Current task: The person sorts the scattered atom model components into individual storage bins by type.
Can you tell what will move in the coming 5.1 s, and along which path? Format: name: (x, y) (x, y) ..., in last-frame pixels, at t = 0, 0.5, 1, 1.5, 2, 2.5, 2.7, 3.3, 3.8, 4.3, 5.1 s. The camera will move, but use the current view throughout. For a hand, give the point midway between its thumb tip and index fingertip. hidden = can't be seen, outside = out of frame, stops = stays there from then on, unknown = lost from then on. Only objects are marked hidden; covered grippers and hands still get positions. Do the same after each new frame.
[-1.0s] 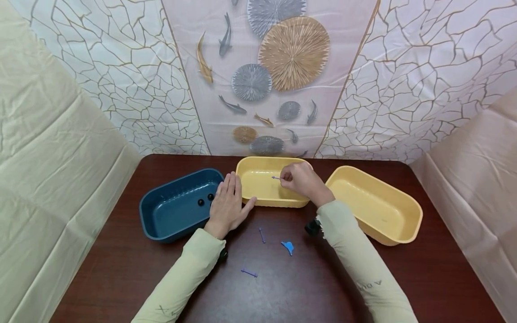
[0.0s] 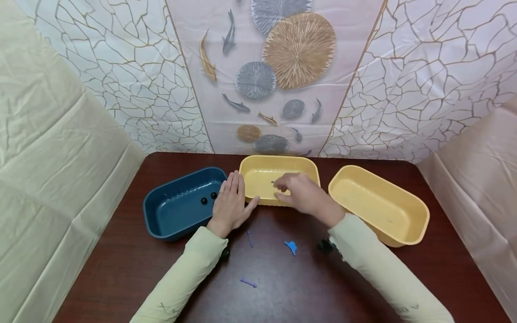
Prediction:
purple bond stick: (248, 283) (248, 283) (247, 282) (250, 286) (268, 265) (285, 220) (293, 203) (293, 175) (284, 176) (283, 180) (283, 180)
right hand: (280, 192) (260, 279) (258, 285) (262, 283) (282, 261) (298, 221) (307, 204) (305, 179) (297, 179) (291, 175) (276, 211)

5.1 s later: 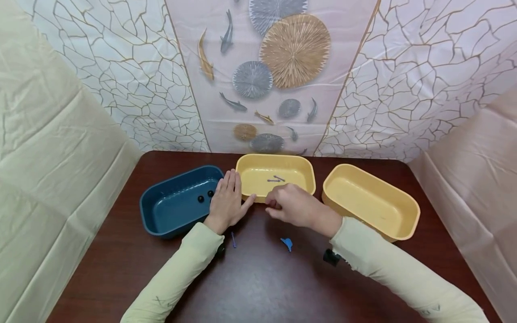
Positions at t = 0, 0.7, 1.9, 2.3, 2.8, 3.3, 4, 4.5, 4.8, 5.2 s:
purple bond stick: (233, 240) (233, 240) (237, 243) (252, 239) (274, 219) (292, 185) (290, 170) (284, 172) (284, 174) (289, 175)
right hand: (272, 208) (253, 241) (251, 245) (264, 241) (287, 221) (305, 188) (298, 173) (295, 176) (292, 176) (301, 166)

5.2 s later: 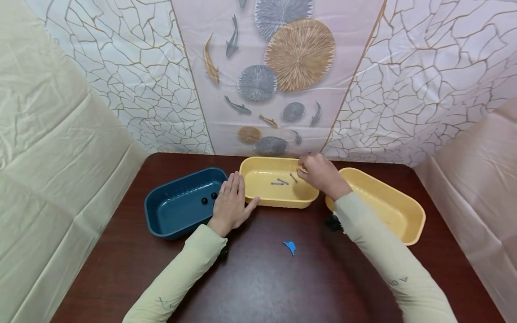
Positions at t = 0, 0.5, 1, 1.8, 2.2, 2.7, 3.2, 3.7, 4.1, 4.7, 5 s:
right hand: (305, 169) (333, 171) (378, 183) (404, 213) (404, 218) unknown

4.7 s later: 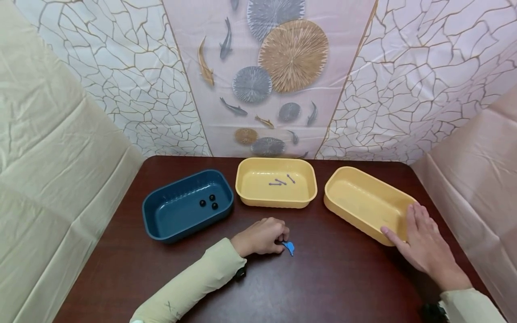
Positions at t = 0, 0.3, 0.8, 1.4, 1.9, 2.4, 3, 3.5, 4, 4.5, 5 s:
blue teardrop orbital piece: (288, 244) (288, 244) (288, 243) (287, 237) (309, 222) (339, 203) (352, 198) (350, 206) (343, 202) stops
left hand: (289, 244) (288, 244) (286, 243) (286, 235) (307, 220) (335, 202) (350, 196) (356, 196) (341, 193) (316, 217) (294, 241)

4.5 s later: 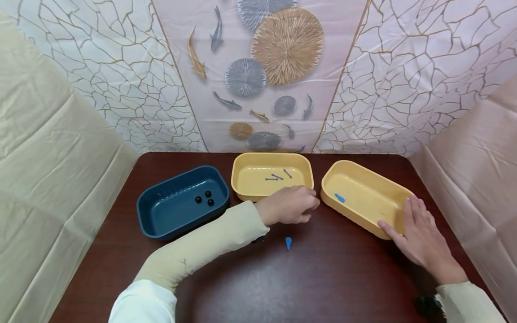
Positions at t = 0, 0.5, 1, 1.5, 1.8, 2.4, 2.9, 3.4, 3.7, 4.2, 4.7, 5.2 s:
blue teardrop orbital piece: (288, 242) (288, 242) (288, 242) (288, 241) (288, 240) (296, 233) (316, 215) (339, 197) (351, 191) (344, 199) (349, 198) (349, 198)
left hand: (312, 213) (291, 237) (290, 243) (290, 243) (290, 243) (298, 236) (317, 218) (340, 201) (350, 195) (353, 188) (337, 190) unknown

